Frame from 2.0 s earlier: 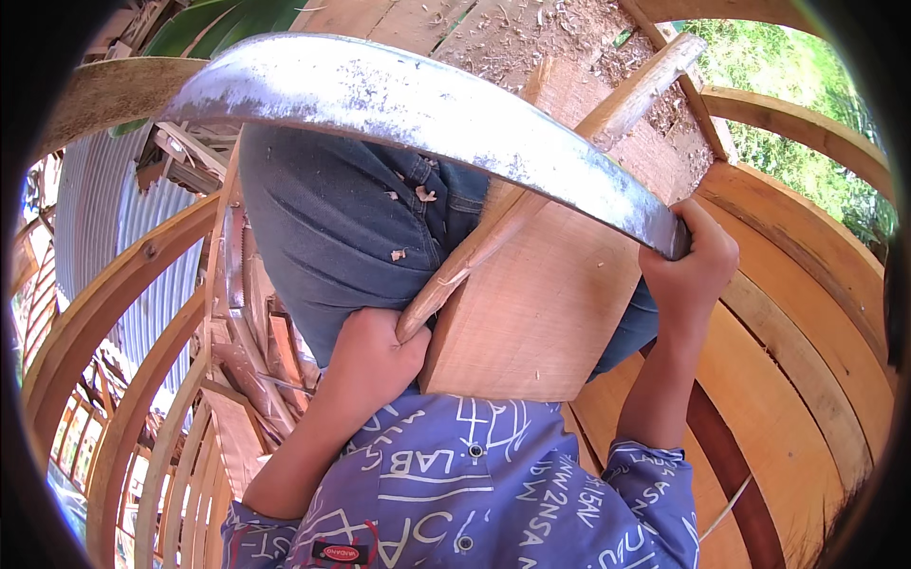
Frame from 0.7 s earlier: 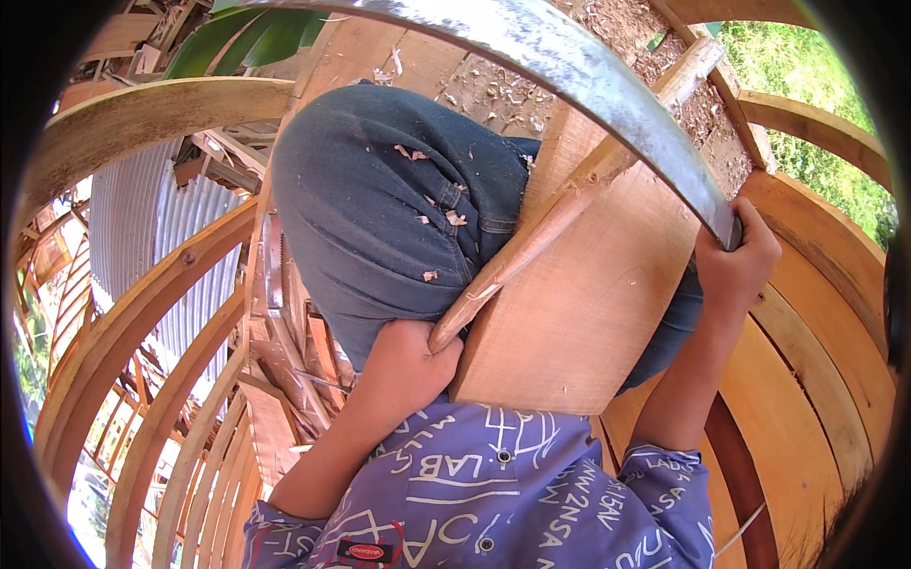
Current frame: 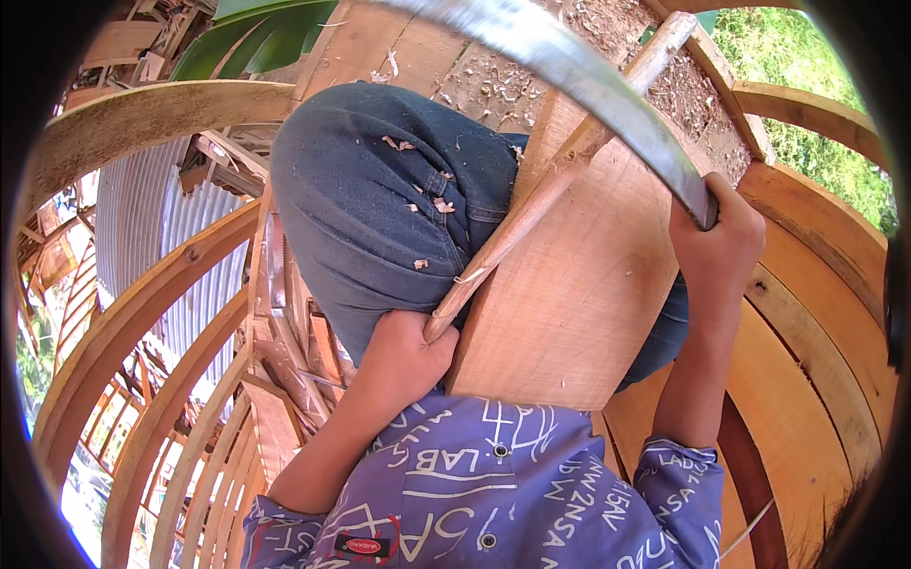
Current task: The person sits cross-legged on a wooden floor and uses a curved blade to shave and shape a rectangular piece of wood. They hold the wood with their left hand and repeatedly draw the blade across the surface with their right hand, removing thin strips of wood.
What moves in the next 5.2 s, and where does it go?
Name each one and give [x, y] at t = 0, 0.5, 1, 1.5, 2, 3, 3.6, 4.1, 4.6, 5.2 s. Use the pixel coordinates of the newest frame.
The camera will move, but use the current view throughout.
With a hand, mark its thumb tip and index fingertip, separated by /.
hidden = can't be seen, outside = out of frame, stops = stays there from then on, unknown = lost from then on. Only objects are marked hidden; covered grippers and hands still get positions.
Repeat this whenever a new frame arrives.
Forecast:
curved steel machete: [569, 64] [497, 112] [497, 125] [503, 144] [602, 43] [564, 55] [699, 123] [558, 96] [573, 56] [707, 122]
long carved wooden stick: [548, 188] [532, 188] [520, 194] [457, 206] [427, 140] [421, 176] [430, 160] [434, 176] [426, 170] [426, 152]
left hand: [448, 329]/[438, 332] [441, 332]/[429, 345] [443, 325]/[431, 334] [424, 325]/[411, 340] [409, 317]/[404, 339] [426, 296]/[417, 319] [431, 299]/[423, 315] [431, 300]/[424, 322] [426, 295]/[419, 314] [430, 297]/[418, 311]
right hand: [688, 185]/[703, 184] [687, 174]/[696, 158] [686, 148]/[699, 162] [665, 161]/[678, 166] [695, 136]/[701, 123] [661, 136]/[663, 120] [710, 145]/[707, 133] [671, 147]/[675, 130] [687, 140]/[688, 133] [714, 129]/[710, 118]

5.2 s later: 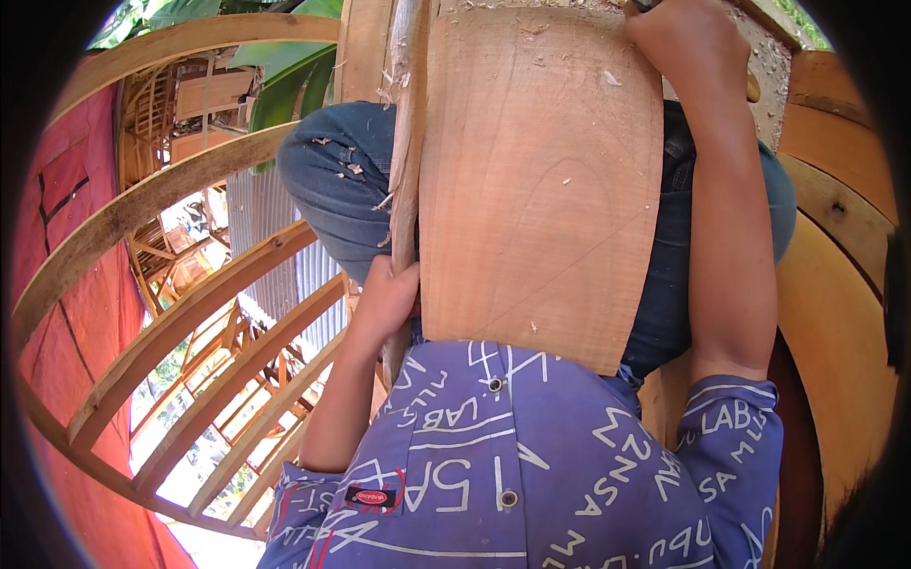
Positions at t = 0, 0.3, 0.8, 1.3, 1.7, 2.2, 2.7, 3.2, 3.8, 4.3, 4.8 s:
curved steel machete: [641, 4] [647, 8] [628, 8] outside outside [493, 112] hidden [496, 61] outside [506, 82] [606, 13]
long carved wooden stick: [407, 142] [401, 138] [403, 141] [429, 155] [535, 152] [548, 168] [572, 164] [543, 151] [547, 162] [539, 150] [523, 131]
left hand: [431, 257]/[433, 272] [427, 258]/[429, 269] [430, 259]/[433, 269] [421, 294]/[416, 300] [454, 293]/[451, 284] [471, 284]/[464, 280] [477, 280]/[471, 278] [473, 277]/[468, 281] [479, 276]/[473, 279] [471, 278]/[465, 286] [465, 277]/[464, 288]
right hand: [649, 7]/outside [656, 10]/[658, 13] [638, 11]/[635, 9] [640, 38]/[652, 22] [672, 75]/[691, 81] [653, 88]/[674, 91] [808, 78]/[826, 112] [696, 89]/[717, 96] [749, 91]/[769, 109] [685, 118]/[703, 118] [750, 118]/[760, 113]

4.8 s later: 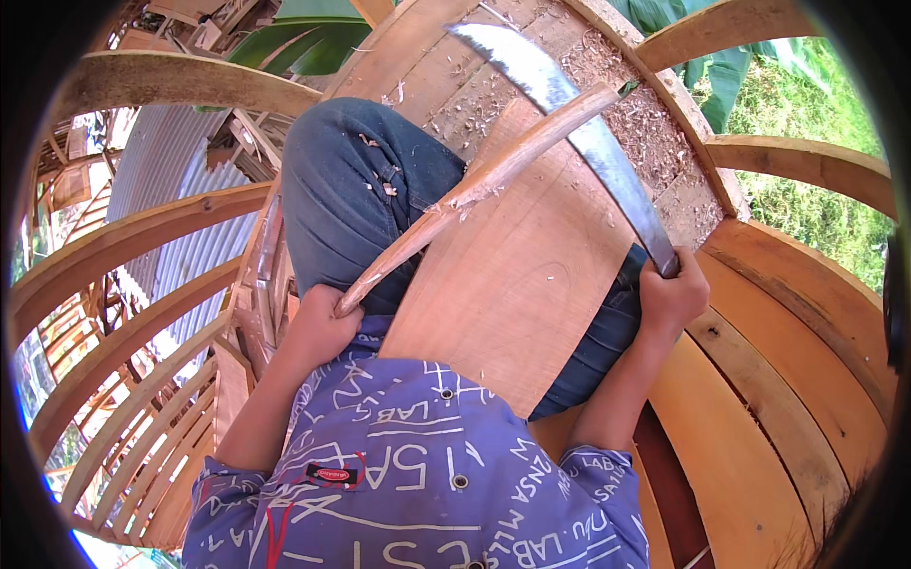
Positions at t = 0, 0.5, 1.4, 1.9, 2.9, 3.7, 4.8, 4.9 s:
curved steel machete: [589, 135] [635, 80] [462, 132] [608, 72] [701, 63] [660, 57] [646, 171] [604, 169]
long carved wooden stick: [463, 196] [428, 184] [394, 181] [398, 182] [417, 179] [491, 236] [489, 280] [482, 278]
left hand: [357, 312]/[350, 322] [352, 308]/[347, 322] [346, 306]/[339, 322] [349, 307]/[340, 323] [356, 306]/[347, 325] [376, 312]/[339, 298] [353, 327]/[334, 311] [355, 326]/[336, 312]
right hand: [657, 254]/[667, 252] [658, 224]/[670, 221] [596, 197]/[604, 196] [664, 197]/[674, 200] [673, 194]/[677, 201] [683, 229]/[692, 239] [574, 336]/[564, 357] [545, 338]/[544, 357]

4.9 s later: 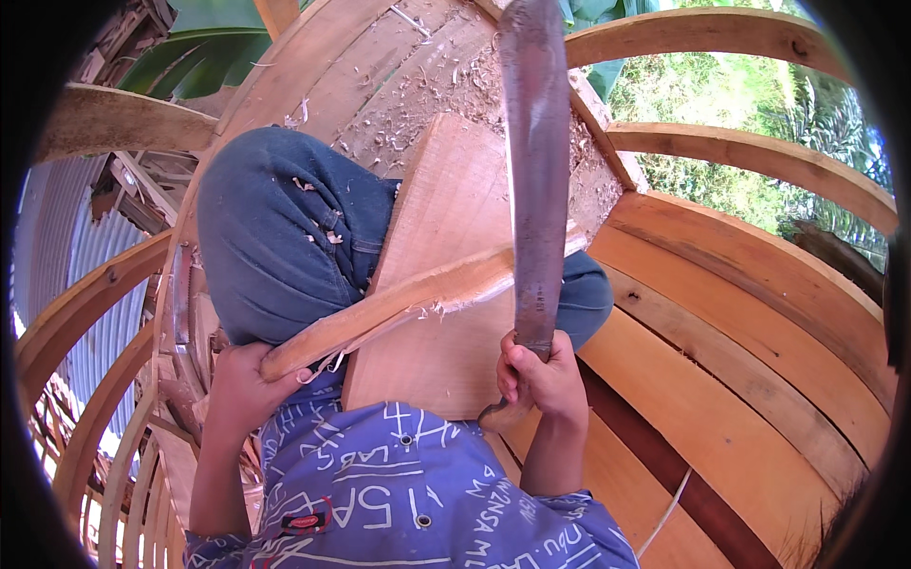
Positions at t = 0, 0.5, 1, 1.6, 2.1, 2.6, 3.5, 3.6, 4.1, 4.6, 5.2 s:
curved steel machete: [538, 178] [613, 156] [515, 193] [562, 261] [472, 259] [351, 307] [368, 310] [371, 304] [415, 217] [392, 236] [407, 215]
long carved wooden stick: [420, 296] [411, 291] [393, 268] [400, 271] [390, 251] [411, 261] [421, 267] [419, 261] [379, 276] [367, 283] [391, 274]
left hand: [307, 377]/[279, 366] [308, 376]/[280, 365] [310, 366]/[281, 360] [338, 365]/[306, 366] [356, 347]/[329, 341] [349, 392]/[335, 356] [349, 403]/[329, 385] [347, 399]/[326, 384] [326, 392]/[308, 380] [339, 380]/[319, 370] [365, 359]/[346, 349]
right hand: [508, 345]/[507, 361] [567, 331]/[551, 348] [491, 350]/[495, 363] [507, 350]/[515, 354] [484, 347]/[503, 333] [486, 321]/[504, 318] [517, 300]/[533, 310] [516, 301]/[533, 308] [553, 300]/[565, 286] [533, 305]/[546, 292] [515, 319]/[525, 300]

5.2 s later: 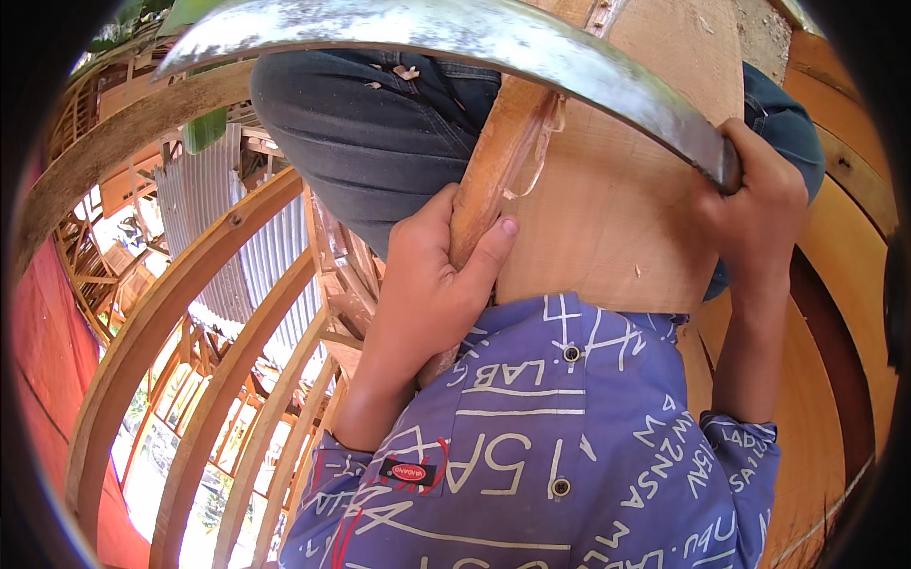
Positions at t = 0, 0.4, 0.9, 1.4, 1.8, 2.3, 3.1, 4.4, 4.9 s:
curved steel machete: [520, 40] [569, 28] [513, 42] [512, 82] [531, 64] [585, 14] [543, 3] [565, 33] [601, 34]
long carved wooden stick: [520, 111] [522, 100] [512, 118] [497, 147] [473, 124] [517, 94] [484, 83] [444, 93] [480, 103]
left hand: [504, 225]/[485, 216] [501, 237]/[483, 230] [501, 239]/[485, 223] [489, 250]/[476, 233] [465, 253]/[454, 236] [492, 246]/[482, 221] [475, 229]/[457, 207] [444, 221]/[431, 212] [474, 232]/[460, 242]
right hand: [710, 162]/[718, 132] [730, 153]/[734, 119] [709, 159]/[715, 128] [718, 148]/[723, 112] [723, 123]/[729, 86] [752, 137]/[759, 101] [728, 117]/[729, 77] [669, 143]/[678, 96] [701, 132]/[711, 87]

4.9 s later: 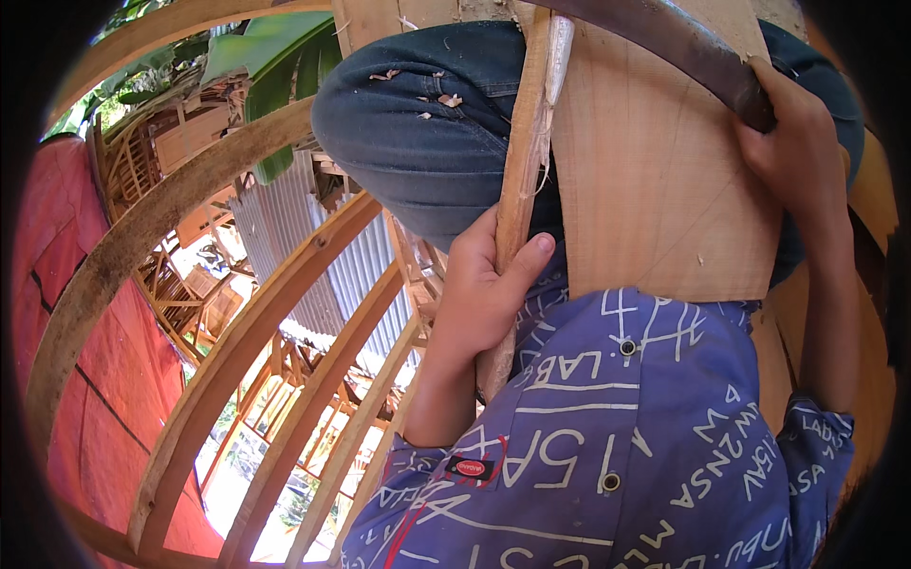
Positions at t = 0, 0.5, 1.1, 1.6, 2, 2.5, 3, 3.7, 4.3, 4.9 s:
curved steel machete: [633, 17] [646, 24] [660, 34] [671, 44] [668, 52] [640, 55] [603, 52] [537, 78] [526, 100] [532, 97]
long carved wooden stick: [535, 107] [542, 100] [553, 122] [573, 147] [565, 155] [537, 142] [556, 155] [512, 150] [522, 146] [569, 59]
left hand: [548, 233]/[537, 243] [547, 226]/[531, 216] [558, 264]/[536, 278] [579, 303]/[546, 292] [582, 283]/[555, 284] [543, 276]/[519, 256] [539, 327]/[528, 295] [500, 278]/[483, 251] [481, 250]/[461, 239] [501, 218]/[491, 224]
right hand: [751, 106]/[749, 55] [754, 126]/[750, 77] [755, 133]/[755, 89] [751, 141]/[757, 99] [742, 144]/[751, 105] [743, 172]/[749, 135] [734, 158]/[740, 119] [736, 184]/[730, 129] [718, 212]/[718, 175] [715, 136]/[721, 114]

